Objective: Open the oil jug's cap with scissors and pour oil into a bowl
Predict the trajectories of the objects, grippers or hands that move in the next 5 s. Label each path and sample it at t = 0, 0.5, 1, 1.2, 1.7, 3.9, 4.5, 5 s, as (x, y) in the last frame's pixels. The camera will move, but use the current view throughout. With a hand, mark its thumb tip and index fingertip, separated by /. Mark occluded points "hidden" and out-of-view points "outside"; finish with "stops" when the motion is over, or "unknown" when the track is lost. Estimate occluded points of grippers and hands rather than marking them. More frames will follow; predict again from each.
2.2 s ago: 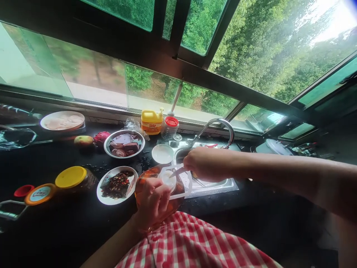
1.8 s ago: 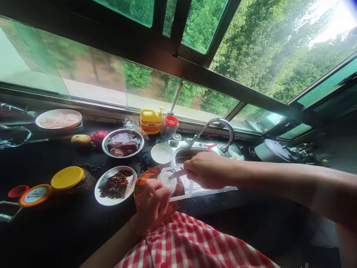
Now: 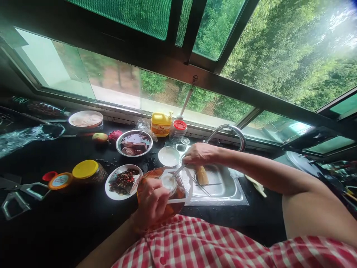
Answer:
large clear oil jug: (163, 191) (162, 194) (164, 196) (164, 196) (168, 210) (171, 216) (185, 210) (172, 201)
kitchen scissors: (20, 191) (20, 191) (20, 191) (20, 191) (20, 191) (232, 188) hidden hidden
small knife: (180, 169) (178, 170) (177, 170) (176, 170) (184, 157) hidden (26, 189) (26, 189)
left hand: (165, 192)/(168, 192) (165, 192)/(168, 192) (164, 193)/(168, 193) (164, 193)/(168, 193) (163, 198)/(162, 185) (157, 196)/(158, 176) (172, 194)/(173, 196) (167, 196)/(170, 196)
right hand: (186, 161)/(188, 164) (188, 162)/(192, 164) (179, 159)/(178, 160) (178, 159)/(179, 159) (192, 167)/(181, 150) (257, 209)/(241, 183) unknown

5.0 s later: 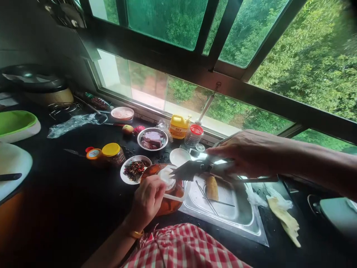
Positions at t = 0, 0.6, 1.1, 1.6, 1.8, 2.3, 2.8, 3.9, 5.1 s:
large clear oil jug: (164, 191) (159, 185) (158, 181) (161, 182) (164, 184) (166, 188) stops
kitchen scissors: hidden (198, 158) (199, 160) (202, 166) (205, 172) (201, 163) (196, 158) (190, 151) (198, 162)

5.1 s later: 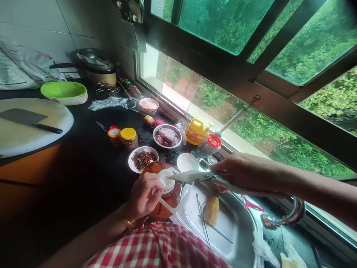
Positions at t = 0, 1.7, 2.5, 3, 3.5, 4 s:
large clear oil jug: (163, 191) (153, 169) stops
kitchen scissors: (205, 176) (192, 205) (195, 202) (196, 199) (200, 200) (198, 194)
right hand: (225, 176)/(224, 184) (210, 225)/(211, 223) (212, 217)/(215, 216) (218, 213)/(215, 209) (222, 214)/(218, 208) (219, 201)/(216, 201)

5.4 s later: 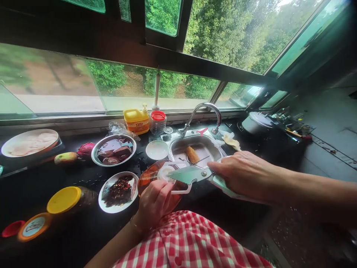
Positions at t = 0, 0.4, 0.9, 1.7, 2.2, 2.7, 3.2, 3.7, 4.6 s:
large clear oil jug: (161, 187) (160, 189) (166, 195) (175, 189) (181, 186) (179, 186) (177, 187) (175, 187) (180, 182)
kitchen scissors: (203, 173) (203, 177) (207, 177) (208, 175) (204, 165) (199, 162) (199, 162) (198, 162) (213, 162)
left hand: (167, 189)/(172, 185) (168, 188)/(174, 184) (164, 169)/(166, 167) (164, 170)/(161, 174) (168, 181)/(172, 178) (166, 181)/(171, 177) (167, 169)/(168, 171) (169, 169)/(168, 172) (162, 173)/(161, 158)
right hand: (226, 175)/(220, 178) (221, 181)/(216, 179) (218, 183)/(213, 172) (218, 179)/(211, 168) (216, 164)/(208, 158) (216, 154)/(205, 155) (215, 155)/(205, 156) (208, 158)/(201, 154) (225, 163)/(217, 158)

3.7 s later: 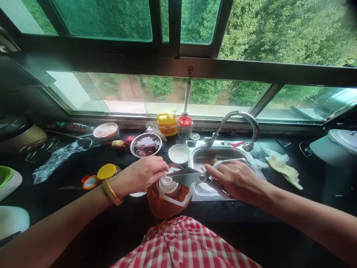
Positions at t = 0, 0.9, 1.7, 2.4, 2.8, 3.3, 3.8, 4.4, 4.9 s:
large clear oil jug: (169, 194) (176, 190) (171, 187) (168, 197) (182, 201) (193, 201) (188, 203) (180, 196) (173, 187)
kitchen scissors: (202, 177) (234, 185) (237, 190) (169, 161) (197, 172) (212, 172) (206, 172) (213, 202) (200, 195)
left hand: (166, 173)/(167, 175) (161, 175)/(165, 161) (185, 210)/(197, 209) (168, 193)/(166, 177) (177, 188)/(185, 174) (203, 190)/(184, 170) (191, 182)/(179, 183) (188, 191)/(191, 177) (173, 175)/(175, 163)
right hand: (216, 176)/(208, 169) (252, 193)/(241, 181) (242, 201)/(241, 188) (172, 182)/(166, 162) (193, 190)/(187, 169) (206, 183)/(204, 166) (204, 180)/(202, 168) (202, 204)/(206, 193) (197, 205)/(200, 190)

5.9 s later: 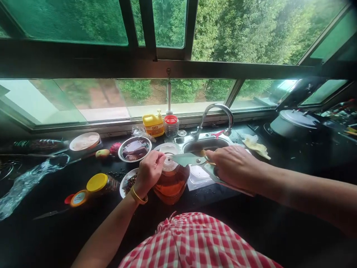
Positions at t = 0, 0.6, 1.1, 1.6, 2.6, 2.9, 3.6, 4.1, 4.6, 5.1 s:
kitchen scissors: (199, 160) (193, 169) (197, 166) (196, 162) (196, 162) (192, 163) (210, 149) (270, 159) (225, 148) (199, 150)
left hand: (165, 157)/(165, 159) (164, 156)/(164, 157) (165, 155)/(164, 158) (165, 157)/(164, 159) (172, 151)/(168, 154) (172, 149)/(168, 152) (161, 130)/(159, 133) (216, 144)/(212, 146) (177, 202)/(177, 208) (152, 197)/(155, 197)
right hand: (220, 166)/(214, 165) (211, 181)/(208, 179) (217, 174)/(211, 168) (217, 168)/(209, 165) (217, 165)/(209, 163) (209, 167)/(208, 166) (229, 156)/(224, 152) (284, 168)/(276, 155) (237, 150)/(230, 143) (216, 145)/(208, 145)

